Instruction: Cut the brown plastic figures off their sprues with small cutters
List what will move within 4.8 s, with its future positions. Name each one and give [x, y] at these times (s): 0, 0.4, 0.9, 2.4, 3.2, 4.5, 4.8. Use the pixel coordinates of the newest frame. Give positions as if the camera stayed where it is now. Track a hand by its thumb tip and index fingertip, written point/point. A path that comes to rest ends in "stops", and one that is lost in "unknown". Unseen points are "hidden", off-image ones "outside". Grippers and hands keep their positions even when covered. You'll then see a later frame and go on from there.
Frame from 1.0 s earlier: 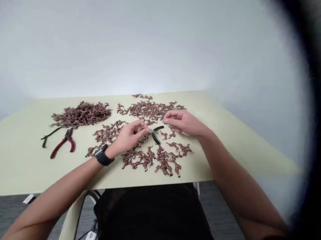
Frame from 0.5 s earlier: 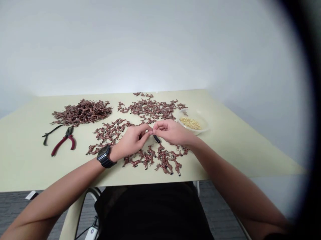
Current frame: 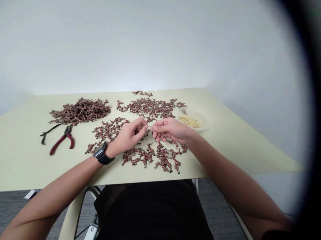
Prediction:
left hand: [147, 129]/[147, 130] [152, 120]/[152, 122] [187, 111]/[186, 117] [148, 131]/[150, 132] [140, 121]/[145, 126] [146, 125]/[147, 125] [149, 127]/[147, 128]
right hand: [152, 130]/[152, 133] [148, 131]/[151, 134] [150, 131]/[151, 134] [149, 129]/[148, 131] [151, 129]/[152, 131] [150, 126]/[149, 127] [152, 123]/[151, 125]

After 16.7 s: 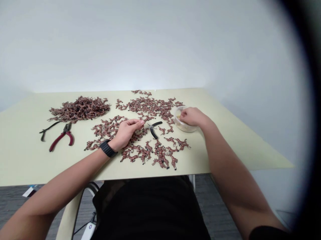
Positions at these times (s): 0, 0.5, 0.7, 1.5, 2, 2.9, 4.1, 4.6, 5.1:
left hand: [145, 123]/[145, 125] [144, 121]/[142, 125] [147, 123]/[147, 124] [150, 126]/[150, 127] [150, 128]/[149, 128] [151, 130]/[150, 128] [150, 130]/[152, 131] stops
right hand: [183, 119]/[184, 120] [180, 112]/[182, 115] [170, 111]/[171, 113] [149, 127]/[150, 129] [148, 129]/[149, 130] [151, 126]/[149, 127] stops

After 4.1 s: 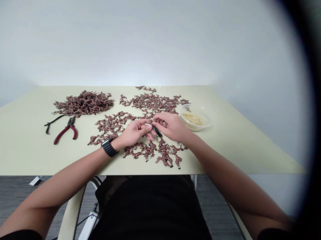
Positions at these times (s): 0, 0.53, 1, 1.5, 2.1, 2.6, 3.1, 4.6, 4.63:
small black-handled cutters: [157, 130] [157, 130] [157, 130] [157, 130] [157, 130] [157, 130] [157, 125] [152, 121] [153, 121]
left hand: [154, 127]/[155, 128] [155, 129]/[154, 128] [154, 128]/[155, 130] [154, 127]/[155, 127] [152, 127]/[155, 130] [154, 129]/[155, 128] [147, 120]/[145, 120] [151, 123]/[148, 131] [151, 123]/[150, 129]
right hand: [156, 124]/[154, 125] [152, 123]/[153, 127] [154, 124]/[153, 126] [155, 121]/[153, 122] [157, 124]/[151, 125] [155, 124]/[154, 126] [155, 131]/[162, 133] [151, 125]/[152, 125] [152, 124]/[153, 124]

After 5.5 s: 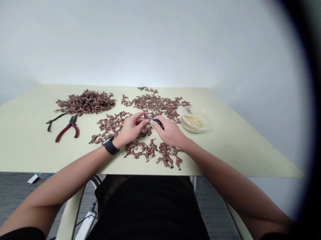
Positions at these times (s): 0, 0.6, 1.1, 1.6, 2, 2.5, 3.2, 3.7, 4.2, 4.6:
left hand: [150, 120]/[150, 115] [150, 121]/[149, 119] [149, 120]/[149, 115] [148, 121]/[145, 127] [147, 122]/[143, 128] [148, 120]/[151, 123] [147, 118]/[148, 121] [146, 119]/[143, 126] stops

